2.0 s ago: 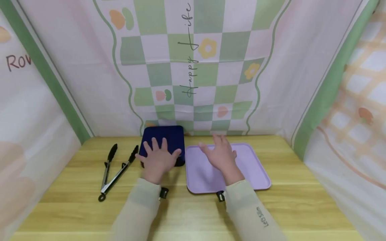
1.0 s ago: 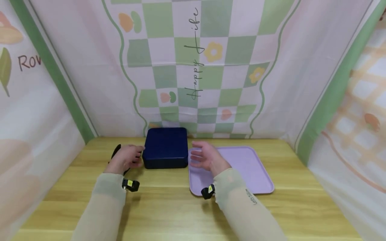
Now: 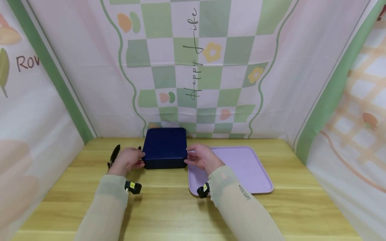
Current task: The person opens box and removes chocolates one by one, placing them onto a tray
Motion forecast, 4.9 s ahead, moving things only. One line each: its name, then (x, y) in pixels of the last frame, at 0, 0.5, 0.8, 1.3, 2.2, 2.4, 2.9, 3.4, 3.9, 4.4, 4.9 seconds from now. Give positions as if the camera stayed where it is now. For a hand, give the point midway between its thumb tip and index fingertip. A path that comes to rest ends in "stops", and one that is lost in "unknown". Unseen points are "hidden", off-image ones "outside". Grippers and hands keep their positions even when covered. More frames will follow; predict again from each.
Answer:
navy blue box lid: (165, 143) (165, 143) (165, 144) (165, 143) (171, 141) (172, 142) (170, 153) (166, 167) (158, 188) (156, 200) (159, 200)
left hand: (150, 153) (151, 152) (151, 152) (151, 149) (156, 148) (157, 149) (154, 153) (149, 168) (140, 189) (139, 199) (155, 211)
right hand: (196, 148) (195, 150) (194, 150) (193, 150) (199, 148) (201, 147) (202, 155) (198, 165) (191, 189) (186, 200) (180, 219)

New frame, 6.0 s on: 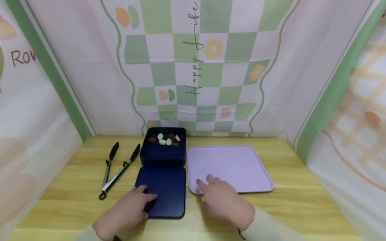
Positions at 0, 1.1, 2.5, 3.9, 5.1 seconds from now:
black and steel tongs: (115, 170) (115, 170) (115, 170) (106, 159) (92, 157)
left hand: (160, 207) (160, 207) (122, 184) (99, 167) (86, 146)
right hand: (208, 193) (238, 191) (242, 191) stops

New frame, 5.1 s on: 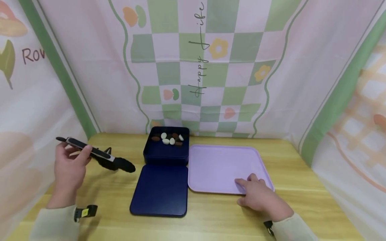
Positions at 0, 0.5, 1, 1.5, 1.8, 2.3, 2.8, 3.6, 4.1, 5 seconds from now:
black and steel tongs: (96, 153) (95, 146) (115, 134) (135, 126) (151, 122) (162, 124) (169, 125) (171, 127) (170, 127) (166, 125)
left hand: (91, 142) (82, 136) (107, 123) (130, 114) (147, 110) (163, 114) (175, 116) (177, 118) (175, 118) (171, 115)

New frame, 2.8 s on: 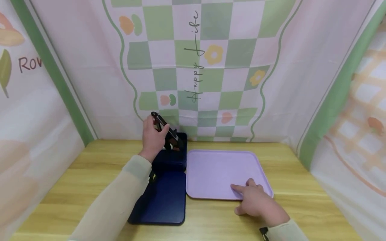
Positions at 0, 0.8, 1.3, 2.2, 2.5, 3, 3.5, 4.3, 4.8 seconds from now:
black and steel tongs: (166, 131) (168, 132) (167, 132) (163, 130) (164, 130) (164, 131) (166, 130) (160, 126) (162, 120)
brown rectangular chocolate: (176, 149) hidden hidden hidden hidden hidden hidden hidden (180, 139)
left hand: (172, 121) (174, 123) (172, 123) (168, 121) (168, 120) (168, 121) (171, 121) (163, 115) (165, 110)

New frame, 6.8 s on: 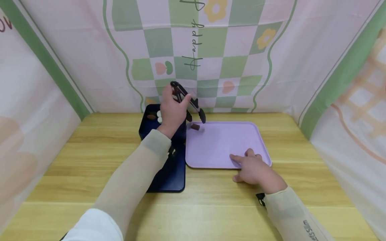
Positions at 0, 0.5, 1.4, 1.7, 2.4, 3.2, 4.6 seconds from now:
black and steel tongs: (188, 101) (161, 90) (156, 101) (157, 103) (152, 104) (161, 104) (195, 113)
white round chocolate: (165, 122) (165, 122) (165, 122) (166, 122) (172, 121) (194, 111) (211, 126)
left hand: (192, 90) (165, 80) (159, 92) (161, 94) (154, 93) (153, 92) (195, 100)

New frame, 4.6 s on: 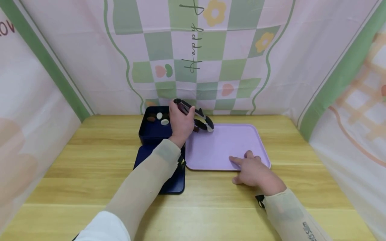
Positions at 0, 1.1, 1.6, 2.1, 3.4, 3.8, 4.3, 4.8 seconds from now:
black and steel tongs: (194, 115) (185, 109) (161, 89) (150, 100) (145, 108) (142, 108) (141, 109) (161, 107)
white oval chocolate: (165, 122) (165, 122) (165, 122) (165, 122) (164, 121) (163, 121) (171, 117) (189, 115)
left hand: (195, 102) (182, 95) (157, 75) (151, 90) (144, 97) (140, 97) (132, 101) (152, 99)

